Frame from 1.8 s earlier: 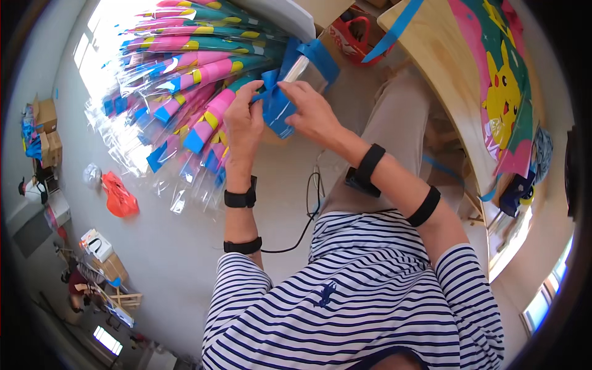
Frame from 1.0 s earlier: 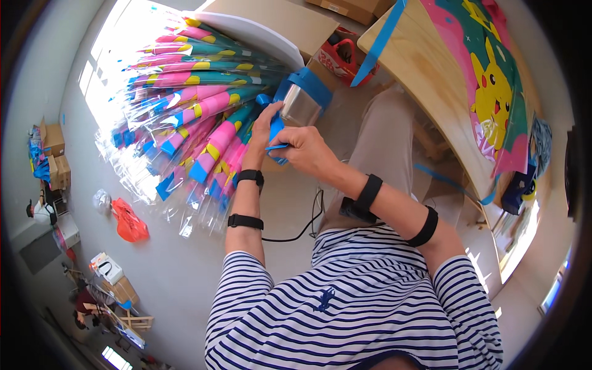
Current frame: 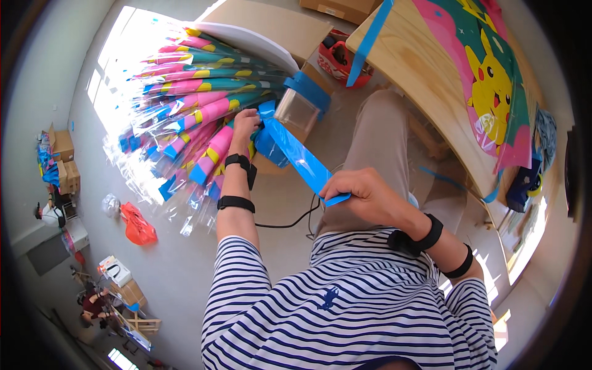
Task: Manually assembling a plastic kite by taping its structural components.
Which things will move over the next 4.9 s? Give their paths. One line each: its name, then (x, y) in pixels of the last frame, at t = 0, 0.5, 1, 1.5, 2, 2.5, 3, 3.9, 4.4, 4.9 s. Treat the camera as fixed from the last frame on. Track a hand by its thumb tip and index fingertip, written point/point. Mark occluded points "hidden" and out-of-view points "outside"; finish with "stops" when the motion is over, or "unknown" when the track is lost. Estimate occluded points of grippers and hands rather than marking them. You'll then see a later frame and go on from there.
bundle of blue plastic ribbons: (268, 141) (268, 141) (254, 108) (194, 88) (185, 85) (202, 89) (213, 89) (222, 90) (224, 110) (220, 109)
blue plastic ribbon strip: (303, 162) (306, 164) (308, 161) (285, 151) (273, 139) (263, 129) (270, 127) (283, 128) (394, 109) (435, 94)
left hand: (258, 118)/(256, 110) (271, 117)/(266, 115) (261, 107)/(256, 101) (207, 93)/(196, 86) (171, 82)/(161, 77) (165, 84)/(170, 79) (170, 83)/(176, 82) (172, 85)/(180, 83) (153, 98)/(160, 99) (146, 85)/(153, 87)
right hand: (335, 201)/(328, 198) (347, 200)/(338, 198) (355, 205)/(344, 201) (357, 202)/(350, 200) (360, 191)/(356, 188) (343, 177)/(338, 173) (352, 169)/(344, 167) (374, 165)/(369, 166) (490, 86)/(484, 78) unknown

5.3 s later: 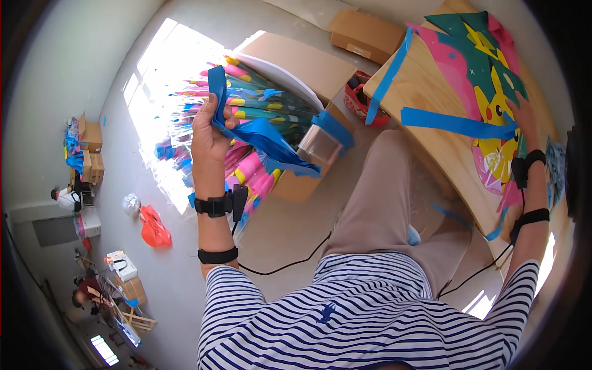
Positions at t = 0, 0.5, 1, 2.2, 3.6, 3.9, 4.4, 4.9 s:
bundle of blue plastic ribbons: (252, 132) (358, 120) (449, 151) (529, 172) (523, 202) (515, 212) (517, 166) (508, 174)
blue plastic ribbon strip: (462, 126) (535, 199) stops
left hand: (210, 92)/(219, 99) (351, 92)/(352, 104) (459, 125)/(447, 129) (464, 208)/(478, 216) (479, 254)/(509, 201) (557, 205)/(544, 197) (540, 124)/(536, 140) (530, 117)/(528, 136)
right hand: (513, 99)/(518, 87) (447, 115)/(437, 126) (455, 149)/(453, 144) (559, 180)/(553, 173) (569, 176)/(560, 156) (557, 152)/(536, 174) (497, 199)/(510, 199) (497, 195)/(511, 199)

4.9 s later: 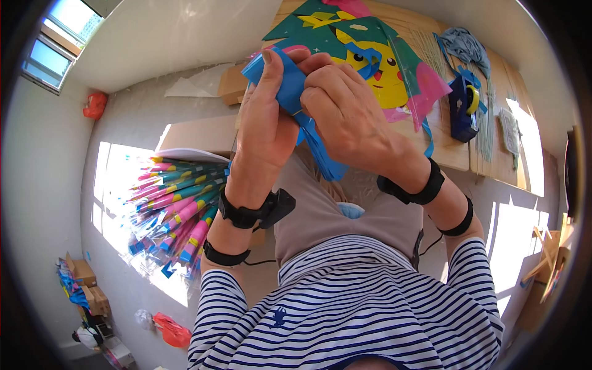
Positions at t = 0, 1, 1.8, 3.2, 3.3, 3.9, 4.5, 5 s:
bundle of blue plastic ribbons: (294, 97) (305, 105) (304, 110) (297, 114) (303, 126) (331, 92) (349, 158) (347, 159)
left hand: (262, 49)/(303, 55) (294, 60)/(323, 66) (275, 72)/(321, 80) (204, 87)/(258, 74) (210, 83)/(265, 72) (302, 39)/(324, 37) (317, 107)/(311, 107) (313, 112)/(328, 95)
right hand: (310, 119)/(313, 108) (331, 116)/(325, 121) (344, 125)/(340, 122) (317, 196)/(309, 174) (322, 190)/(319, 165) (322, 150)/(345, 69) (344, 138)/(339, 137) (345, 134)/(334, 134)

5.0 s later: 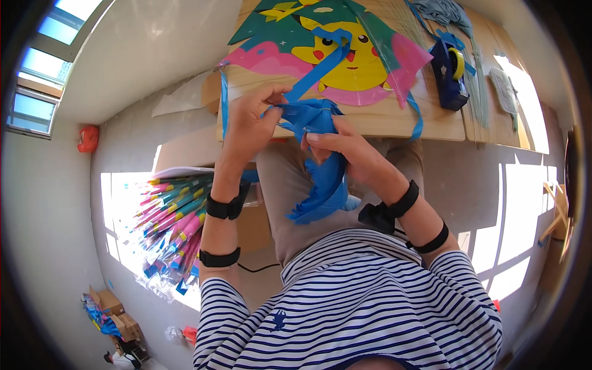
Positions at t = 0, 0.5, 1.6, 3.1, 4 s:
bundle of blue plastic ribbons: (324, 157) (323, 156) (314, 185) (318, 115) (317, 127)
left hand: (280, 115)/(292, 93) (305, 160)/(309, 150) (290, 168)/(314, 156) (356, 103)/(329, 105) (351, 101)/(320, 102)
right hand: (315, 133)/(306, 133) (318, 137)/(307, 122) (339, 211)/(317, 206) (336, 106)/(332, 117) (347, 137)/(351, 142)

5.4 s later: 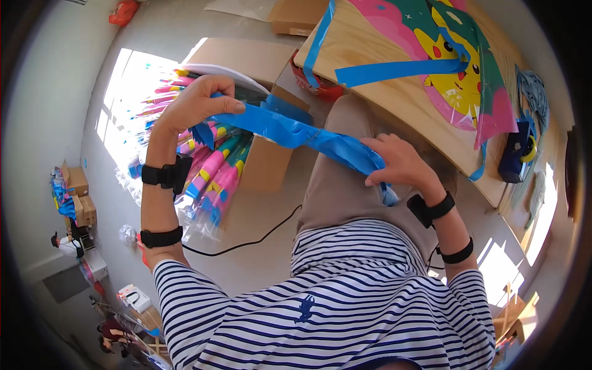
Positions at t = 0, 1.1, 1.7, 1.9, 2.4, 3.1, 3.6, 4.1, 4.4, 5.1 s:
bundle of blue plastic ribbons: (310, 137) (270, 159) (262, 161) (259, 159) (251, 163) (259, 157) (258, 163) (271, 155) stops
left hand: (240, 106)/(224, 104) (236, 128)/(233, 121) (216, 116)/(212, 118) (186, 105)/(185, 110) (232, 148)/(246, 157) (243, 147)/(247, 146) (239, 153)/(246, 154) (246, 143)/(242, 142) (357, 74)/(352, 61) (398, 66)/(394, 57)
right hand: (374, 178)/(367, 146) (262, 174)/(263, 169) (258, 173)/(258, 169) (260, 173)/(260, 170) (241, 169)/(242, 165) (281, 151)/(288, 156) (302, 143)/(307, 150) (396, 120)/(397, 127) (441, 85)/(444, 92) (457, 63)/(460, 69)

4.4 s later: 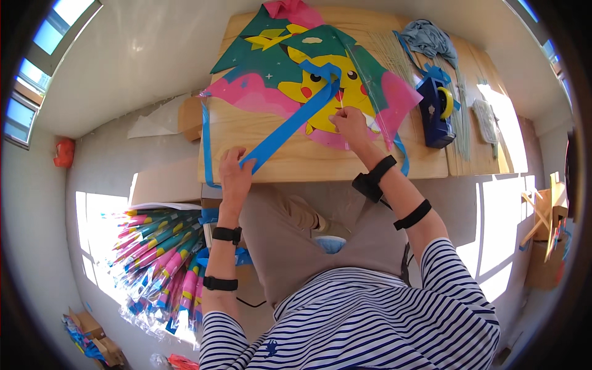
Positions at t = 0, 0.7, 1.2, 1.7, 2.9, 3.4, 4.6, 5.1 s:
blue plastic ribbon strip: (291, 125) (302, 114) (301, 110) (357, 118) (325, 199) (339, 213) (391, 176) (336, 201)
blue plastic ribbon strip: hidden hidden hidden (308, 86) (314, 71) stops
left hand: (250, 163)/(241, 154) (282, 130)/(275, 125) (293, 118)/(286, 110) (302, 88)/(296, 85) (329, 199)/(321, 188) (319, 200)/(311, 192) (316, 234)/(317, 228) (328, 176)/(326, 168)
right hand: (328, 118)/(335, 121) (336, 83)/(343, 86) (325, 83)/(331, 84) (416, 109)/(415, 111) (352, 218)/(357, 204) (357, 208)/(356, 205) (469, 110)/(448, 99) (335, 190)/(328, 197)

